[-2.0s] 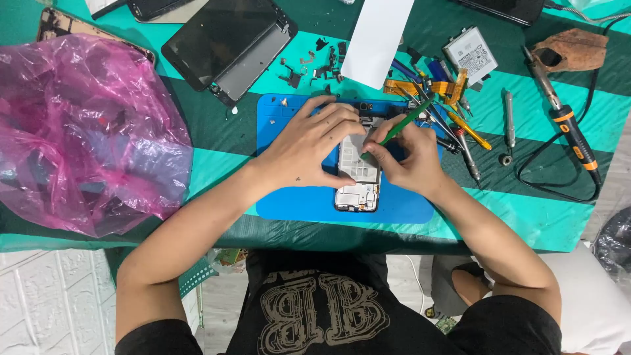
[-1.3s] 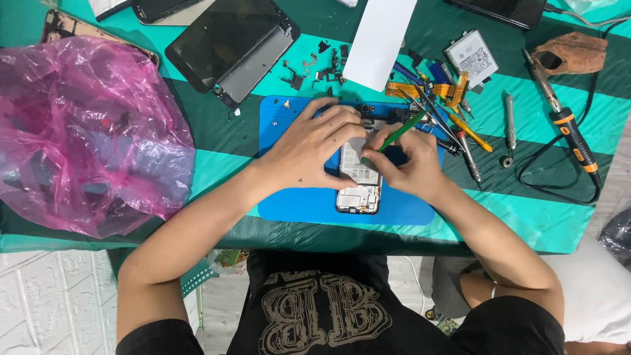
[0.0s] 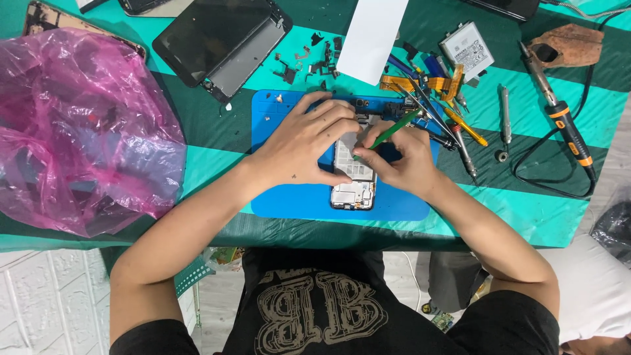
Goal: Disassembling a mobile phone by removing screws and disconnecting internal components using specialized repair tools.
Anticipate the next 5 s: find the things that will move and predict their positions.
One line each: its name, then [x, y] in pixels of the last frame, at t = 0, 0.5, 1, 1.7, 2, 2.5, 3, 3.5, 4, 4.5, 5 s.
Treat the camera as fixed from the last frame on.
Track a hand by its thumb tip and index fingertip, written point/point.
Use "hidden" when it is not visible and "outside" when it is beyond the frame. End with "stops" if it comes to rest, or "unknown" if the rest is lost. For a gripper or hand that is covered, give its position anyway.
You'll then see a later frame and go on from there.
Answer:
green plastic pry tool: [388, 133] [391, 131] [405, 123] [399, 124] [394, 125] [392, 124] [394, 123] [405, 117] [412, 120] [414, 115] [416, 116]
left hand: [354, 178]/[357, 132] [352, 179]/[356, 133] [356, 151]/[353, 150] [348, 127]/[344, 133] [351, 146]/[341, 149] [349, 163]/[338, 149] [350, 165]/[340, 148] [358, 156]/[349, 151] [345, 153]/[347, 158] [351, 166]/[345, 164] [358, 157]/[350, 161]
right hand: [356, 146]/[365, 142] [356, 145]/[366, 141] [366, 141]/[380, 132] [366, 140]/[371, 113] [370, 131]/[371, 125] [364, 136]/[368, 132] [370, 131]/[374, 127] [381, 119]/[387, 121] [386, 121]/[392, 120] [388, 116]/[391, 112] [391, 117]/[394, 110]

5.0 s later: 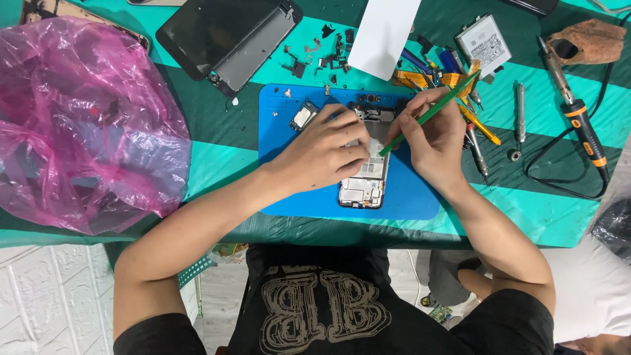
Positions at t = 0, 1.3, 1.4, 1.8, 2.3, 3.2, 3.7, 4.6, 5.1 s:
green plastic pry tool: [430, 113] [462, 124] [469, 121] [502, 123] [535, 128] [436, 158] [431, 161] [431, 161] [426, 163]
opened phone chassis: [365, 158] [365, 158] [365, 158] [366, 163] [378, 171] [384, 156] [378, 159] stops
left hand: [368, 154]/[359, 159] [332, 135]/[376, 129] [331, 139]/[376, 132] [346, 166]/[392, 154] [353, 184]/[396, 173] [365, 183]/[368, 149] [356, 188]/[359, 155] stops
right hand: [403, 114]/[407, 107] [405, 133]/[408, 126] [416, 125]/[417, 120] [456, 118]/[451, 115] [507, 121]/[485, 117] [392, 162]/[400, 157] [385, 165]/[391, 162] [385, 162]/[391, 161] [382, 162]/[386, 163]

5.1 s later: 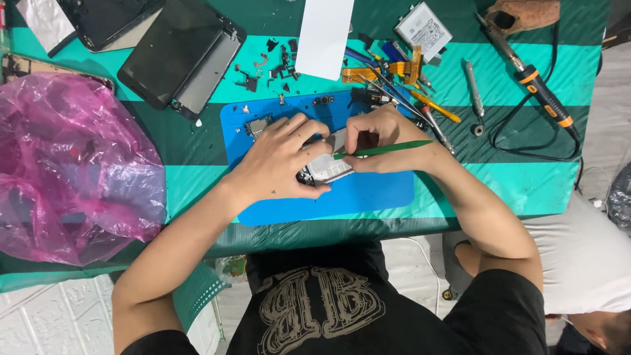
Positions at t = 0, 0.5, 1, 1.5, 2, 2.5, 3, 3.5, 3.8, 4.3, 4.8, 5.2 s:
green plastic pry tool: [384, 149] [379, 151] [378, 152] [373, 152] [371, 154] [367, 163] [369, 166] [365, 165] [374, 156] [389, 134] [439, 96] [428, 93]
opened phone chassis: [341, 154] [340, 152] [338, 151] [338, 150] [339, 150] [339, 150] [340, 150] [340, 150] [338, 150] [334, 151] [335, 143] [334, 142]
left hand: [330, 185]/[323, 155] [330, 183]/[322, 154] [330, 184]/[321, 152] [331, 185]/[323, 151] [331, 184]/[325, 149] [329, 184]/[324, 149] [330, 185]/[321, 152] [328, 187]/[322, 149] [331, 189]/[321, 151] [315, 180]/[333, 136] [315, 174]/[329, 133] [314, 167]/[327, 118]
right hand: [344, 156]/[346, 155] [339, 158]/[342, 156] [337, 162]/[340, 160] [329, 163]/[327, 161] [323, 163]/[322, 162] [324, 170]/[327, 169] [328, 170]/[323, 171] [331, 175]/[329, 171] [337, 170]/[335, 164] [347, 146]/[345, 141] [386, 102]/[388, 95] [378, 102]/[377, 97]

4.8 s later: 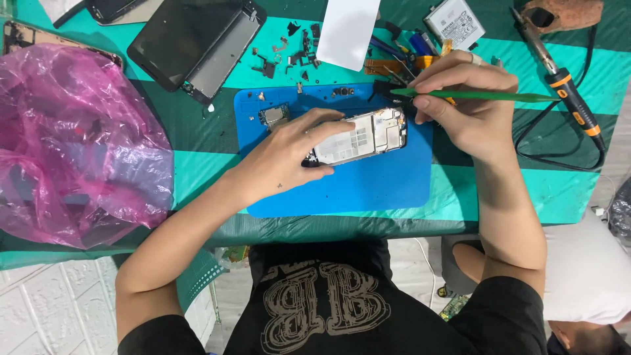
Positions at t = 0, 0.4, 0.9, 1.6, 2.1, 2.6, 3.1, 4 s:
green plastic pry tool: [473, 96] [461, 92] [457, 93] [438, 101] [434, 103] [436, 103] [432, 108] [429, 107]
opened phone chassis: [355, 138] [355, 137] [354, 138] [353, 145] [349, 150] [348, 144] stops
left hand: [330, 169]/[350, 127] [330, 161]/[349, 111] [327, 130]/[329, 128] [329, 134]/[327, 110] [329, 138]/[329, 118] [331, 134]/[322, 116] [320, 132]/[320, 115] [321, 129]/[324, 106]
right hand: [415, 99]/[418, 91] [405, 98]/[404, 92] [400, 99]/[401, 93] [382, 113]/[383, 104] [380, 113]/[381, 104] [382, 110]/[384, 107] [379, 117]/[381, 110] [376, 117]/[377, 111]

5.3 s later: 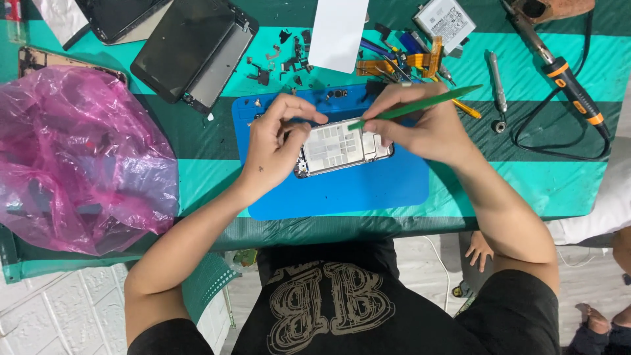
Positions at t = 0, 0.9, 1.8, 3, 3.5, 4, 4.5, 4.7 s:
opened phone chassis: [343, 146] [339, 161] [344, 161] stops
left hand: [304, 125]/[312, 117] [327, 145]/[328, 121] [327, 145]/[330, 148] [330, 144]/[333, 150] [332, 141]/[334, 147] [340, 138]/[336, 143] [332, 149]/[330, 155] [331, 148]/[332, 154]

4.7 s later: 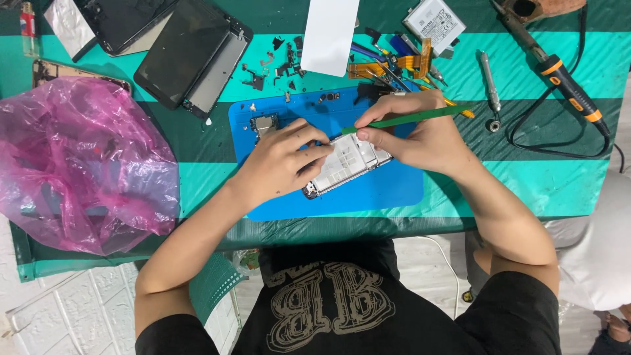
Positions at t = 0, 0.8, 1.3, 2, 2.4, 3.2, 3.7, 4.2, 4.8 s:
green plastic pry tool: [408, 118] [409, 114] [386, 109] [379, 58] [370, 67] outside [426, 79] [405, 74] [356, 140]
opened phone chassis: [343, 162] [344, 161] [343, 159] [343, 159] [343, 159] [359, 141] [355, 143] [353, 145] [345, 148]
dark metal tweezers: hidden hidden [402, 86] [402, 86] [402, 86] [402, 86] [402, 86] [388, 62] [318, 142]
left hand: [323, 151]/[325, 156] [328, 145]/[326, 150] [321, 129]/[305, 133] [328, 143]/[324, 145] [326, 208]/[346, 138] [346, 176]/[357, 126] [316, 120]/[336, 108] [331, 167]/[344, 130] [321, 147]/[327, 141]
right hand: [358, 130]/[357, 124] [358, 128]/[357, 123] [361, 118]/[381, 136] [377, 86]/[380, 73] [383, 74]/[384, 58] outside [421, 87]/[429, 73] [401, 87]/[412, 75] [331, 155]/[331, 143]

